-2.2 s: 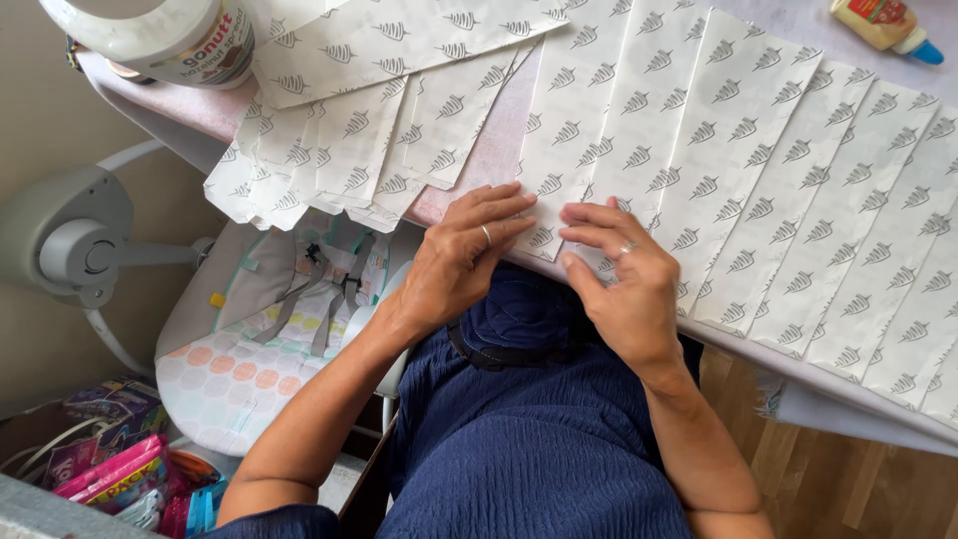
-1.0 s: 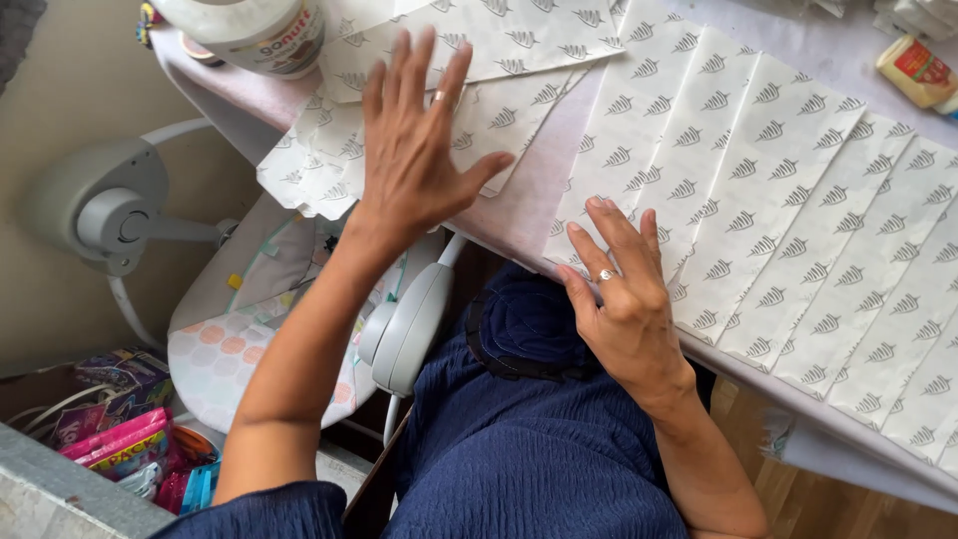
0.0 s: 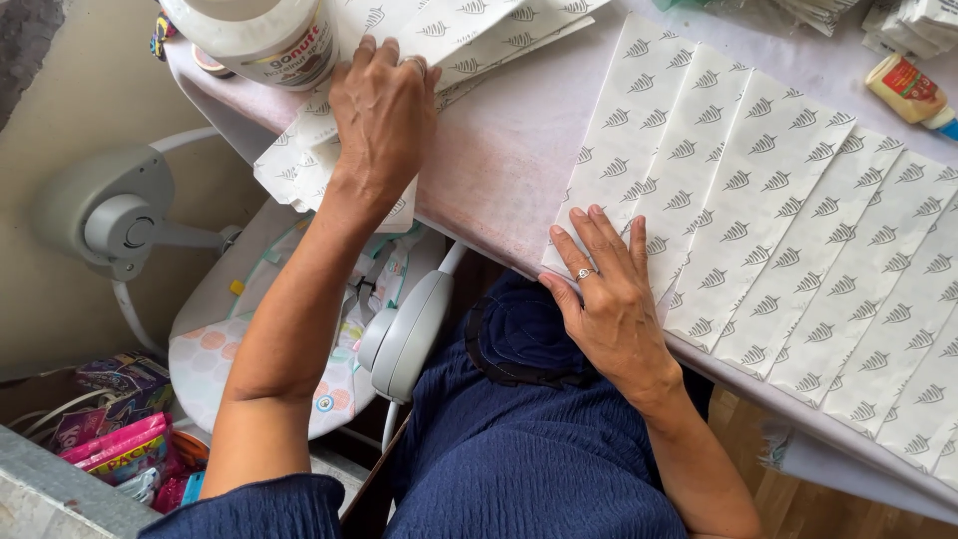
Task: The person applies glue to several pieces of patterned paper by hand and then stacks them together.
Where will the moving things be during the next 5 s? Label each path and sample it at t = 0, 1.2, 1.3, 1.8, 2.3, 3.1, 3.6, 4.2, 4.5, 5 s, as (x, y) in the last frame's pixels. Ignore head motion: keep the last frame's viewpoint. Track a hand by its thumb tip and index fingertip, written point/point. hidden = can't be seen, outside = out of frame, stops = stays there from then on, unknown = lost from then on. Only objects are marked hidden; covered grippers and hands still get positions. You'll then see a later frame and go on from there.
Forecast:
white patterned paper bag: (449, 30) (583, 120) (579, 120) stops
white patterned paper bag: (398, 202) (398, 202) (398, 202) (398, 202) (398, 202) (383, 105) (430, 70) (417, 41) (502, 74) (505, 83)
left hand: (434, 71)/(416, 77) (509, 246)/(514, 228) (504, 245)/(506, 230) (503, 231)/(502, 228) (490, 215)/(503, 215) (483, 53)/(433, 10) (485, 132)/(418, 81) (445, 113)/(444, 85) (521, 155)/(516, 134) (438, 192)/(447, 179)
right hand: (543, 273)/(555, 231) (514, 257)/(529, 236) (512, 255)/(526, 242) (518, 240)/(527, 240) (522, 238)/(528, 235) (528, 238)/(529, 231) (531, 237)/(531, 229) (531, 238)/(528, 223) (526, 237)/(528, 221) (526, 231)/(513, 211)

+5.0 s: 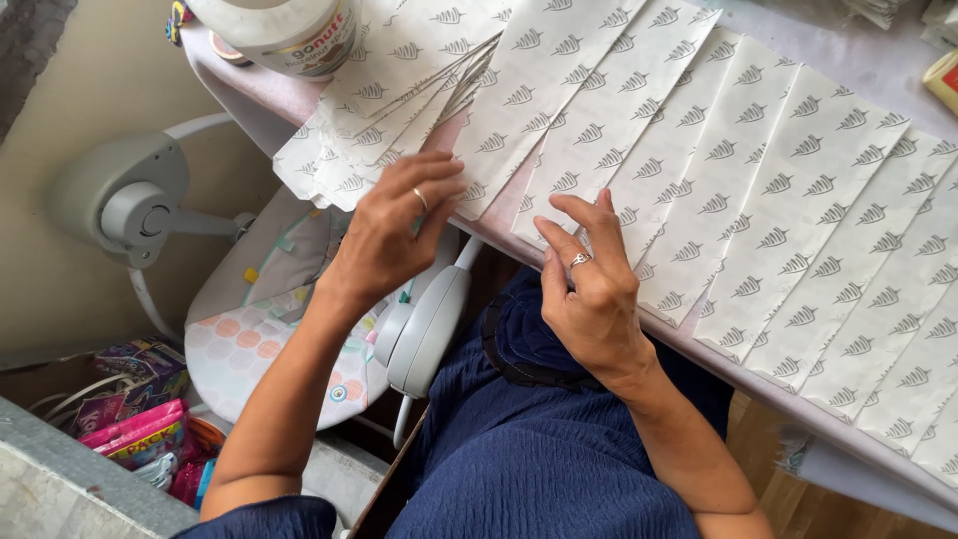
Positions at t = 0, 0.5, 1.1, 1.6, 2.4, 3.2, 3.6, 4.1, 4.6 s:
glue bottle with blue tip: (944, 81) (944, 81) (944, 81) (944, 81) outside outside outside outside outside
left hand: (459, 198)/(469, 185) (456, 207)/(462, 195) (457, 189)/(458, 187) (443, 185)/(462, 182) unknown
right hand: (550, 241)/(538, 220) (469, 222)/(482, 210) (479, 209)/(489, 210) (487, 210)/(491, 201) outside outside outside outside outside

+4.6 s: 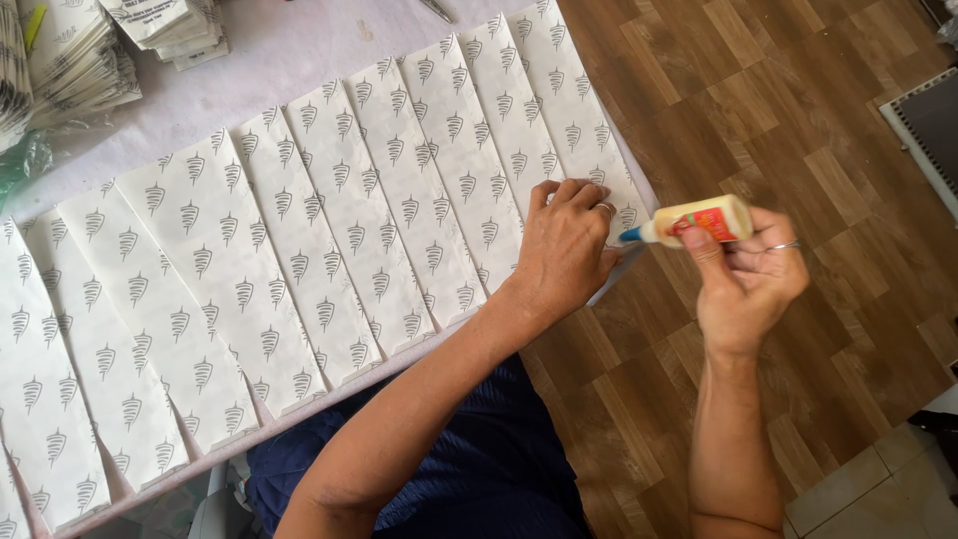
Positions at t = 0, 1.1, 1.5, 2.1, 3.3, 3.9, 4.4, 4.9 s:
glue bottle with blue tip: (696, 223) (727, 222) (725, 221) (694, 229) (666, 246) (678, 248) (652, 246) (633, 257)
left hand: (617, 253)/(601, 221) (613, 252)/(603, 227) (635, 250)/(606, 225) (594, 224)/(607, 215) (573, 277)/(555, 248) (570, 264)/(553, 249) (535, 254)/(555, 246) (511, 282)/(501, 283)
right hand: (688, 225)/(726, 217) (723, 219)/(759, 219) (721, 220)/(757, 220) (695, 229)/(728, 225) (668, 248)/(701, 238) (679, 251)/(715, 241) (654, 248)/(686, 239) (643, 261)/(671, 245)

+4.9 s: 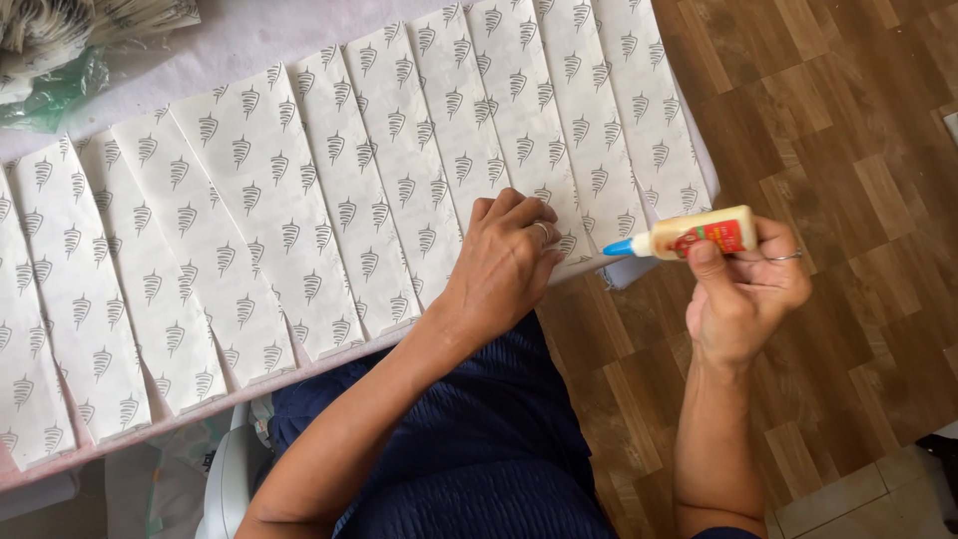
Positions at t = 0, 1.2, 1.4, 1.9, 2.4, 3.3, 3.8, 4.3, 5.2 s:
glue bottle with blue tip: (695, 235) (628, 245) (679, 238) (588, 250) (603, 247) (568, 253) (475, 282) (503, 275) (444, 293)
left hand: (558, 250)/(548, 250) (534, 241)/(550, 245) (520, 247)/(545, 232) (498, 300)/(491, 264) (497, 288)/(489, 264) (424, 287)/(423, 285) (439, 329)/(420, 289) (420, 299)/(418, 288) (377, 353)/(365, 315)
right hand: (701, 241)/(732, 229) (632, 248)/(664, 233) (680, 244)/(708, 235) (588, 258)/(619, 238) (596, 258)/(627, 235) (575, 260)/(603, 242) (482, 290)/(507, 266) (503, 285)/(531, 263) (445, 305)/(465, 277)

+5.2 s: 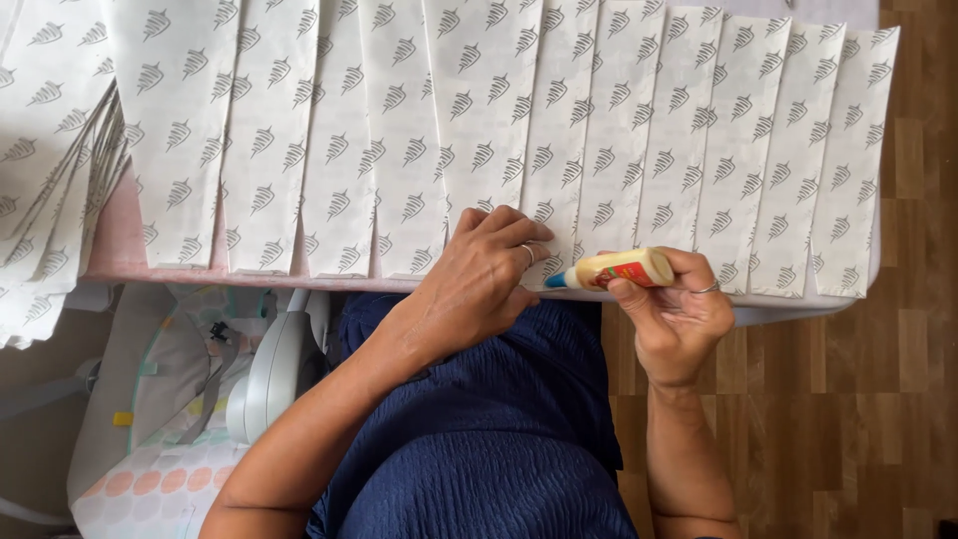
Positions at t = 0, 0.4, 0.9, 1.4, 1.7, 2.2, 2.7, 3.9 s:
glue bottle with blue tip: (618, 269) (636, 270) (598, 269) (611, 266) (547, 268) (586, 267) (554, 266) (502, 256)
left hand: (532, 298)/(540, 260) (542, 290)/(541, 257) (528, 253)/(541, 259) (478, 262)/(476, 254) (469, 298)/(470, 260) (472, 280)/(470, 260) (447, 254)/(466, 266) (395, 282)/(389, 262)
right hand: (615, 281)/(646, 264) (631, 282)/(665, 263) (606, 276)/(637, 262) (609, 276)/(648, 258) (540, 276)/(571, 256) (588, 274)/(622, 255) (554, 277)/(584, 259) (503, 265)/(533, 243)

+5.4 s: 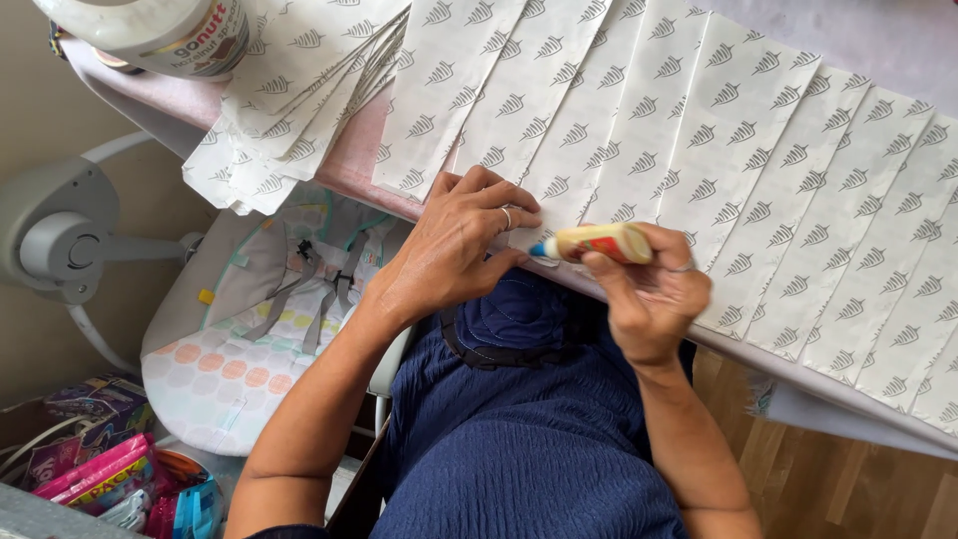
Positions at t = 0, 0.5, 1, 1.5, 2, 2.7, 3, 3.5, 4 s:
glue bottle with blue tip: (596, 244) (579, 244) (634, 252) (505, 203) (549, 212) (551, 203) (460, 175) (411, 159) (429, 164)
left hand: (521, 264)/(535, 232) (520, 231)/(538, 234) (470, 202)/(476, 196) (451, 244)/(461, 204) (458, 221)/(460, 202) (399, 166)/(412, 168) (388, 190)/(396, 166) (370, 205)/(391, 165) (374, 187)/(393, 165)
right hand: (590, 254)/(624, 237) (579, 254)/(616, 241) (632, 260)/(672, 245) (499, 214)/(527, 195) (540, 222)/(574, 204) (545, 215)/(580, 193) (453, 183)/(480, 163) (400, 169)/(417, 144) (416, 173)/(437, 149)

